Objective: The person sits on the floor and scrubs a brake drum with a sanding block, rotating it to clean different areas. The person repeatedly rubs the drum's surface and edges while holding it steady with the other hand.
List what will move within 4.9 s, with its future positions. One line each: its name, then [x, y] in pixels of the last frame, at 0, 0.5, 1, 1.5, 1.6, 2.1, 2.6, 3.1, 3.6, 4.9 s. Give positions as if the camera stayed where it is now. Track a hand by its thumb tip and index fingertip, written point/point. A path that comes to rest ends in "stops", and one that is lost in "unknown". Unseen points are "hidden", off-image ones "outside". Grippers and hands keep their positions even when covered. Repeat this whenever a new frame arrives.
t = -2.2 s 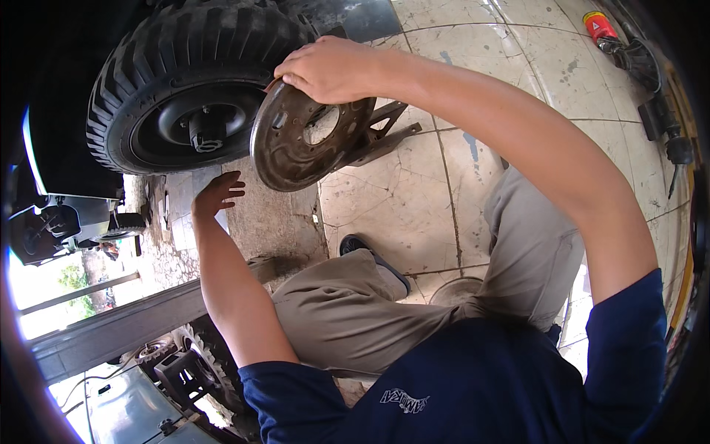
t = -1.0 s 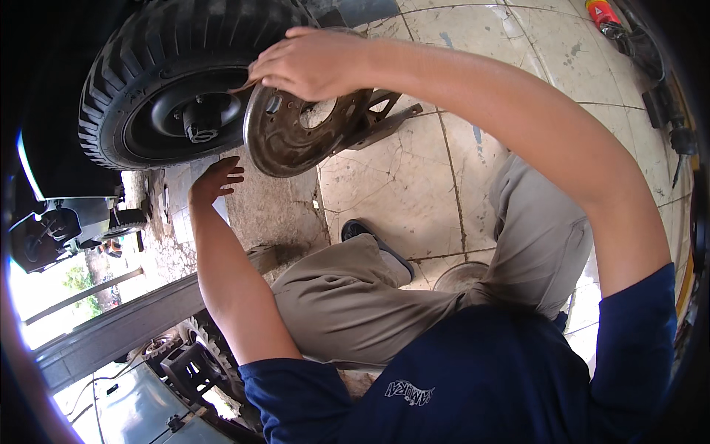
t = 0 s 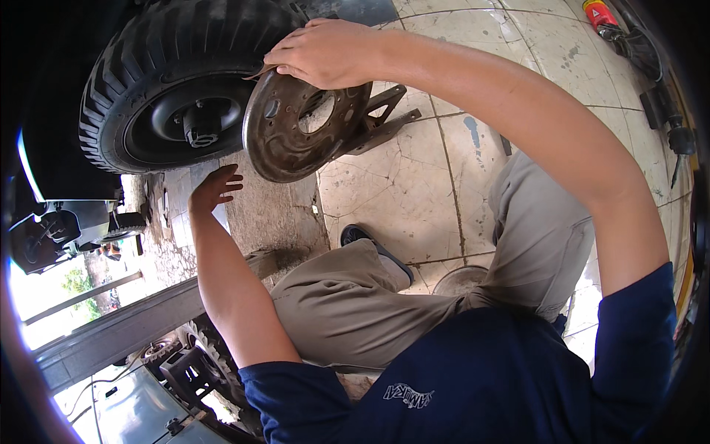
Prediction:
brown sandpaper piece: [260, 73] [279, 47] [257, 63] [263, 59] [263, 59] [261, 57] [281, 40] [268, 49] [295, 35] [283, 41]
left hand: [234, 165]/[235, 166] [234, 163]/[237, 163] [234, 164]/[236, 165] [233, 164]/[235, 165] [235, 164]/[235, 166] [234, 164]/[235, 165] [236, 162]/[237, 163] [234, 164]/[236, 166] [235, 164]/[235, 164] [262, 139]/[263, 139]
right hand: [281, 73]/[274, 61] [291, 52]/[285, 42] [275, 66]/[269, 58] [280, 56]/[271, 50] [280, 56]/[271, 49] [278, 64]/[270, 53] [298, 50]/[290, 41] [294, 56]/[282, 45] [318, 40]/[319, 36] [311, 44]/[286, 38]

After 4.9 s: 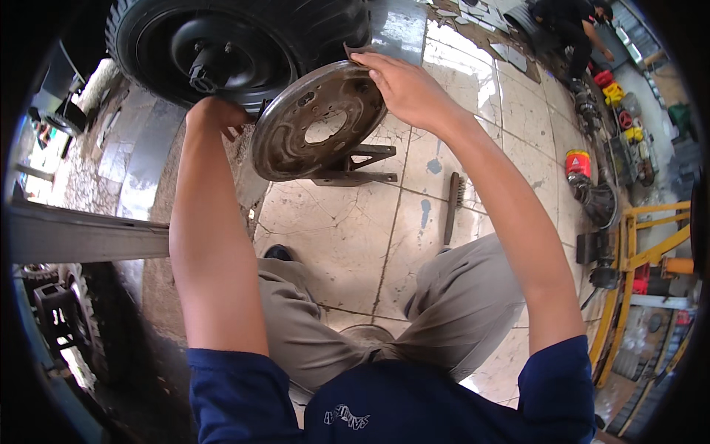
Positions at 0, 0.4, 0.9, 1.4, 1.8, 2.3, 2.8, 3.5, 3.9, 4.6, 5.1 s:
brown sandpaper piece: [355, 53] [363, 54] [340, 51] [367, 54] [340, 52] [362, 55] [339, 57] [352, 58] [343, 55] [354, 53] [348, 52]
left hand: [253, 119]/[249, 120] [255, 115]/[255, 118] [249, 115]/[246, 115] [250, 114]/[247, 114] [250, 115]/[245, 116] [248, 119]/[242, 120] [247, 119]/[240, 120] [241, 120]/[237, 124] [236, 121]/[231, 125] [239, 119]/[234, 121] [229, 123]/[228, 125]
right hand: [375, 74]/[357, 52] [390, 75]/[372, 57] [373, 68]/[350, 49] [400, 73]/[378, 56] [389, 71]/[353, 47] [397, 78]/[376, 63] [383, 77]/[357, 54] [381, 74]/[361, 56] [376, 70]/[353, 43] [384, 72]/[355, 51] [372, 80]/[348, 57]

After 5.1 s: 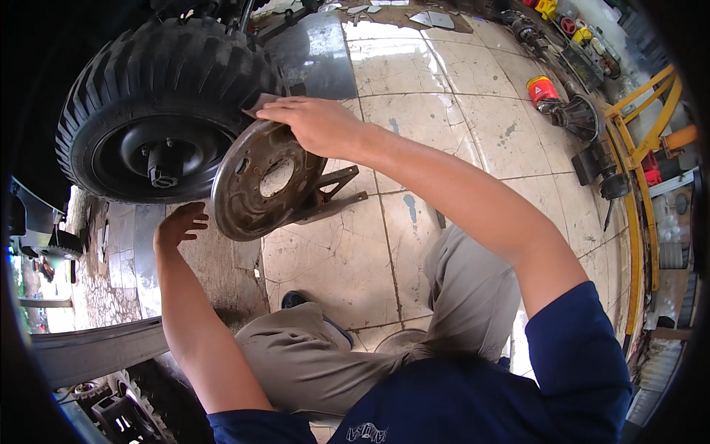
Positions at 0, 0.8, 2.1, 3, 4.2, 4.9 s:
brown sandpaper piece: [260, 107] [240, 131] [276, 108] [287, 99] [294, 113] [279, 113]
left hand: [201, 204]/[202, 205] [195, 210]/[197, 213] [206, 198]/[208, 198] [209, 194]/[209, 195] [201, 212]/[202, 213] [201, 220]/[200, 221]
right hand: [292, 120]/[262, 111] [280, 129]/[251, 121] [309, 110]/[285, 102] [321, 103]/[297, 94] [319, 121]/[302, 116] [304, 129]/[281, 113]

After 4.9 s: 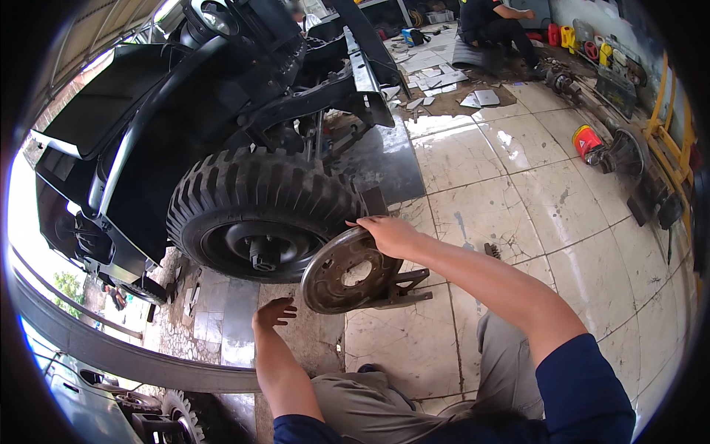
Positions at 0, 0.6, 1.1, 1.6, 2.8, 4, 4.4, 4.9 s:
brown sandpaper piece: [355, 223] [352, 224] [339, 231] [364, 221] [360, 219] [339, 230] [344, 228] [354, 223]
left hand: [293, 299]/[291, 300] [285, 308]/[284, 310] [285, 305]/[283, 307] [293, 291]/[293, 293] [309, 276]/[317, 276] [303, 283]/[303, 285] [298, 289]/[297, 291] [298, 288]/[299, 292]
right hand: [374, 235]/[357, 222] [362, 235]/[346, 225] [356, 239]/[342, 222] [374, 229]/[369, 216] [363, 228]/[363, 219] [359, 231]/[355, 224] [358, 232]/[354, 223] [369, 229]/[357, 217]

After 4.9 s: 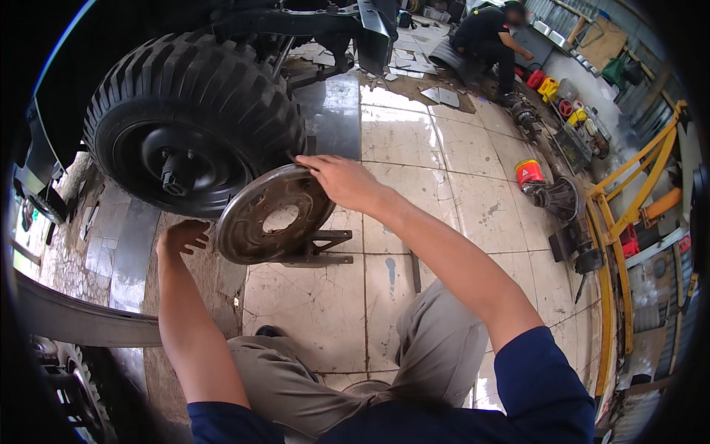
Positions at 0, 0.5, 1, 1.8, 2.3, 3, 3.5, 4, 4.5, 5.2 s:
brown sandpaper piece: [297, 160] [289, 162] [270, 167] [269, 171] [284, 130] [305, 130] [294, 160] [299, 158] [289, 160] [282, 165]
right hand: [313, 172]/[302, 155] [308, 178]/[291, 158] [298, 185]/[277, 165] [299, 182]/[279, 165] [307, 156]/[291, 128] [330, 150]/[309, 127] [320, 175]/[298, 155] [310, 170]/[301, 156] [305, 166]/[295, 152] [297, 172]/[290, 160]

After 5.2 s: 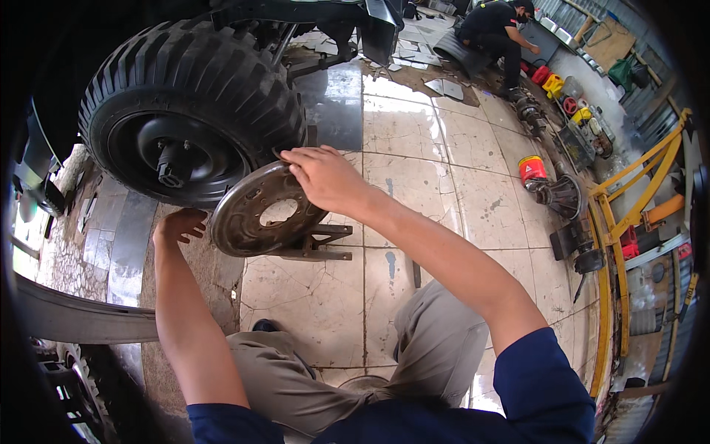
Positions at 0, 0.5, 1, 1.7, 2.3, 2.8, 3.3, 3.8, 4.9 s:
brown sandpaper piece: [283, 157] [283, 156] [295, 152] [300, 153] [302, 153] [286, 153] [314, 151] [300, 148] [289, 151]
left hand: [205, 213]/[205, 216] [204, 214]/[202, 215] [202, 213]/[199, 216] [206, 214]/[205, 213] [201, 218]/[200, 220] [197, 219]/[197, 221] [196, 209]/[196, 211] [250, 136]/[250, 135] [195, 211]/[194, 215]
right hand: [299, 165]/[292, 151] [296, 166]/[289, 156] [305, 162]/[302, 151] [312, 160]/[310, 153] [311, 161]/[304, 150] [302, 165]/[296, 152] [319, 158]/[311, 150] [314, 155]/[304, 148] [310, 169]/[302, 157]

